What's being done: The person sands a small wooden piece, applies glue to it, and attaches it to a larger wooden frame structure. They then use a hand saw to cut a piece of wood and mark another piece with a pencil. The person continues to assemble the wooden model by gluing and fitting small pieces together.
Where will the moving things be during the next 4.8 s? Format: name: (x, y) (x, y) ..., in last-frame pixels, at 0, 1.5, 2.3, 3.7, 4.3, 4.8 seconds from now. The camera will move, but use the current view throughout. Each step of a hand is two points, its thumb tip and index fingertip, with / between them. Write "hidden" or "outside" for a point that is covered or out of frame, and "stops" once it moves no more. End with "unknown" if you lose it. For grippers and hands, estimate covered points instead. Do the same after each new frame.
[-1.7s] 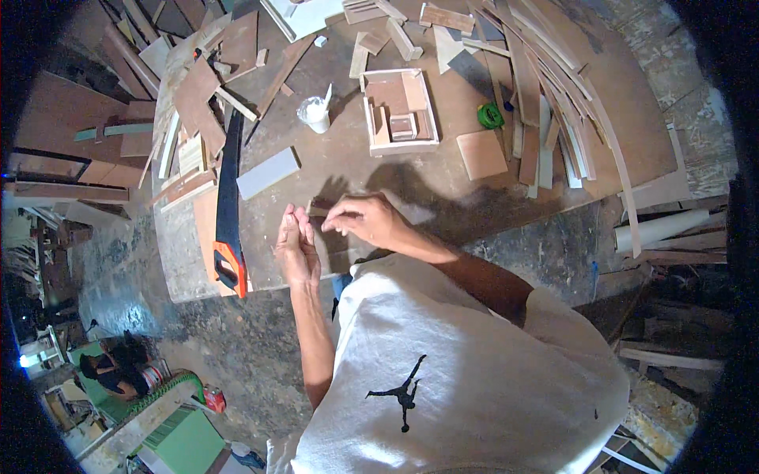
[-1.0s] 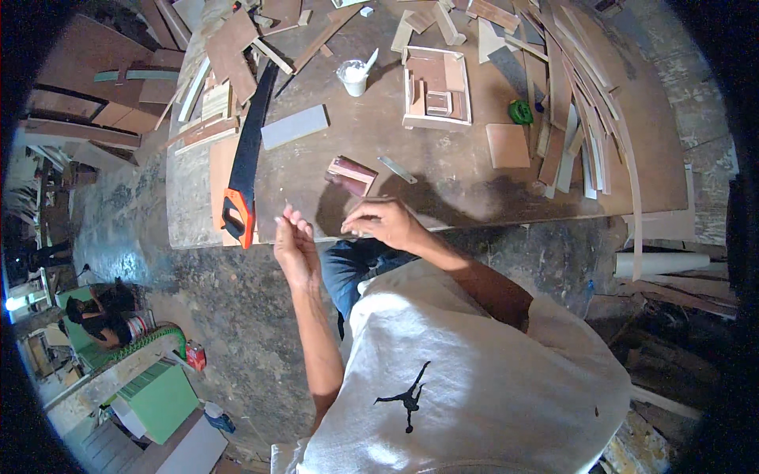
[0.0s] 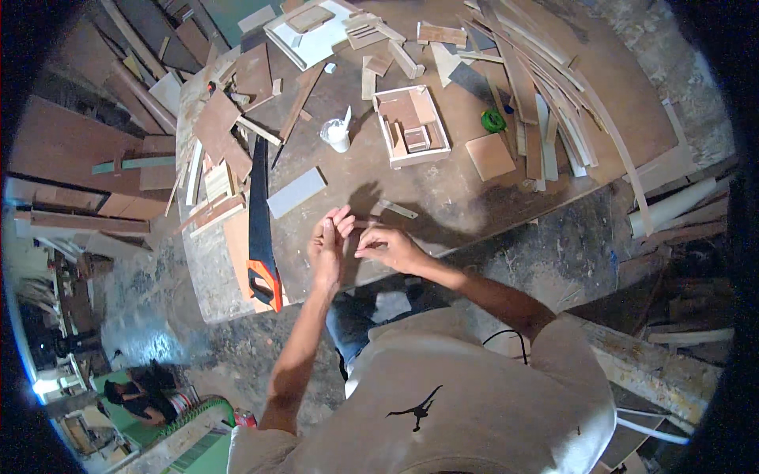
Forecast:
left hand: (328, 222)/(337, 212) (226, 271)/(236, 257) (212, 277)/(224, 263) (234, 274)/(248, 269) (232, 268)/(238, 261) (230, 274)/(237, 277)
right hand: (361, 255)/(362, 250) (242, 300)/(244, 299) (241, 295)/(243, 293) (254, 293)/(258, 291) (250, 288)/(254, 287) (256, 291)/(259, 289)

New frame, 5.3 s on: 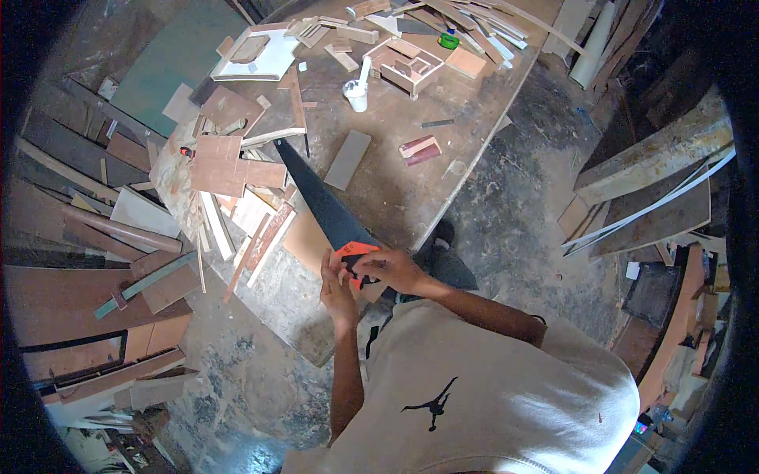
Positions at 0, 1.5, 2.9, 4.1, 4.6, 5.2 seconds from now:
left hand: (325, 268)/(338, 257) (327, 272)/(328, 263) (373, 267)/(374, 257) (332, 269)/(339, 263) (329, 268)/(327, 259) (366, 256)/(371, 250)
right hand: (362, 273)/(362, 272) (350, 280)/(330, 266) (389, 270)/(374, 262) (386, 258)/(384, 253) (382, 266)/(381, 262) (377, 266)/(374, 262)

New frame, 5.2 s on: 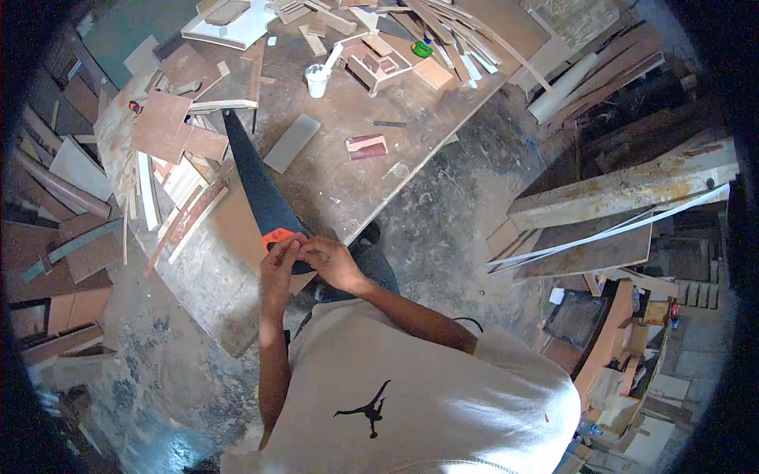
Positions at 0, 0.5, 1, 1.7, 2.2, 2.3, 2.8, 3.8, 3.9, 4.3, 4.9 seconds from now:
left hand: (295, 245)/(300, 240) (302, 240)/(302, 229) (280, 235)/(279, 224) (272, 223)/(279, 216) (280, 201)/(284, 201) (279, 194)/(287, 194) (332, 146)/(343, 155) (344, 138)/(349, 138) (341, 136)/(352, 140) (340, 146)/(344, 145) (310, 137)/(330, 151)
right hand: (304, 258)/(302, 252) (309, 238)/(303, 241) (303, 246)/(289, 228) (292, 249)/(283, 215) (343, 182)/(340, 178) (353, 165)/(352, 163) (363, 151)/(364, 147) (379, 131)/(381, 128) (376, 133)/(378, 130) (361, 141)/(360, 141) (337, 167)/(339, 170)

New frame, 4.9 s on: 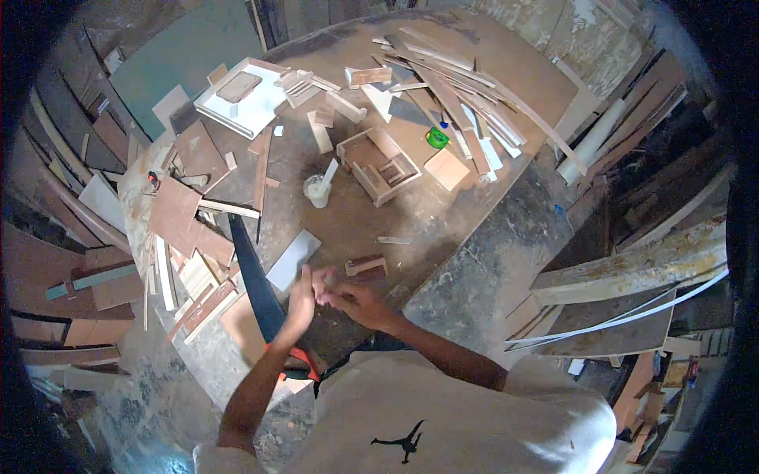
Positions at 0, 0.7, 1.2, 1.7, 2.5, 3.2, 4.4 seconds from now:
reddish sanding block: (366, 268) (366, 268) (366, 268) (366, 268) (365, 270) (343, 263) (331, 300)
small flat wooden strip: (272, 182) (272, 182) (272, 182) (272, 182) (285, 206) (303, 234) (308, 286)
left hand: (306, 266)/(330, 273) (306, 297)/(323, 293) (307, 293)/(320, 271) (316, 292)/(304, 268) (271, 192)/(274, 185) (279, 229)/(278, 224) (311, 304)/(308, 293)
right hand: (330, 301)/(335, 300) (352, 292)/(349, 293) (329, 292)/(320, 268) (325, 306)/(315, 282) (375, 291)/(370, 272) (325, 253)/(323, 237) (325, 298)/(319, 275)

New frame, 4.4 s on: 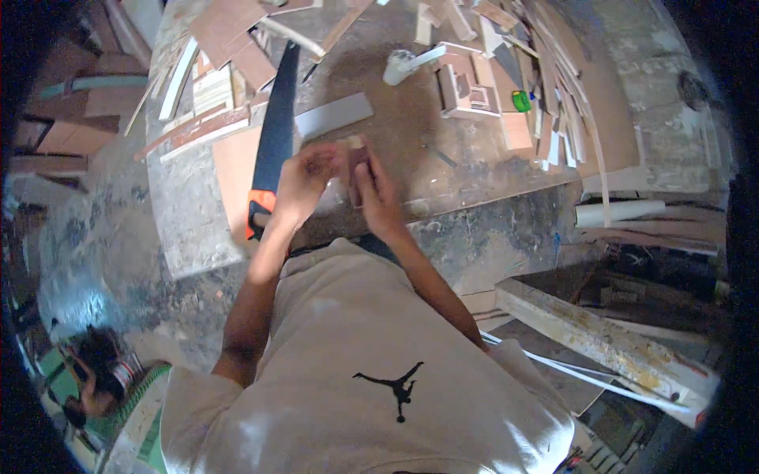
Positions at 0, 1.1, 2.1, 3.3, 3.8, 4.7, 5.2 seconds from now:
reddish sanding block: (358, 173) hidden (401, 148) stops
small flat wooden strip: (345, 145) (408, 127) (459, 104) stops
left hand: (338, 164)/(339, 152) (400, 130)/(397, 119) (445, 156)/(442, 159) (428, 152)/(428, 153) (433, 152)/(426, 153) (412, 132)/(410, 138) (298, 84)/(293, 76)
right hand: (360, 165)/(364, 140) (421, 153)/(416, 145) (464, 121)/(461, 117) (460, 119)/(458, 117) (459, 149)/(459, 149) (443, 164)/(441, 161) (438, 165)/(438, 162)

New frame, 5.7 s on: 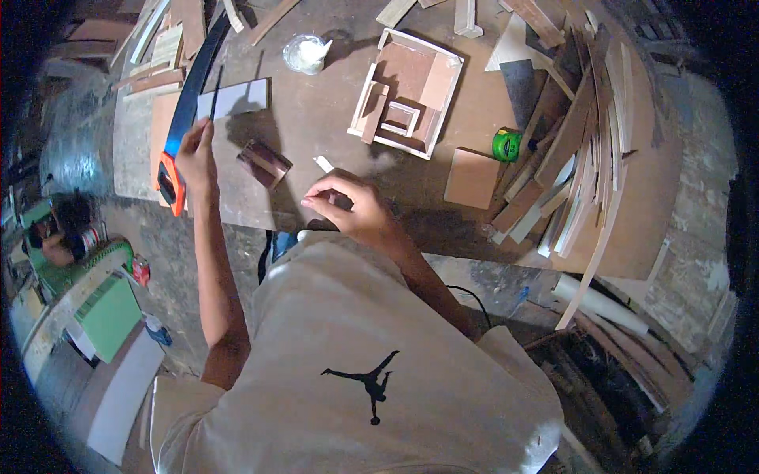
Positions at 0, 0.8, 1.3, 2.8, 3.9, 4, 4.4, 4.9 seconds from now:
small flat wooden strip: (372, 123) (374, 122) (375, 117) (376, 116) (375, 118) (374, 123) (357, 148) (281, 201)
black pencil: (216, 95) (415, 144) (409, 136) (409, 135) (422, 136) (430, 138) (443, 160) (346, 274)
left hand: (212, 122)/(209, 118) (364, 145)/(349, 135) (367, 138)/(359, 132) (365, 141)/(359, 134) (371, 142)/(360, 133) (373, 143)/(361, 132) (348, 166)/(335, 148) (278, 214)/(263, 187)
right hand: (311, 205)/(311, 195) (398, 140)/(398, 132) (391, 135)/(391, 129) (387, 135)/(388, 129) (397, 136)/(402, 127) (405, 135)/(413, 126) (411, 143)/(419, 128) (312, 212)/(308, 204)

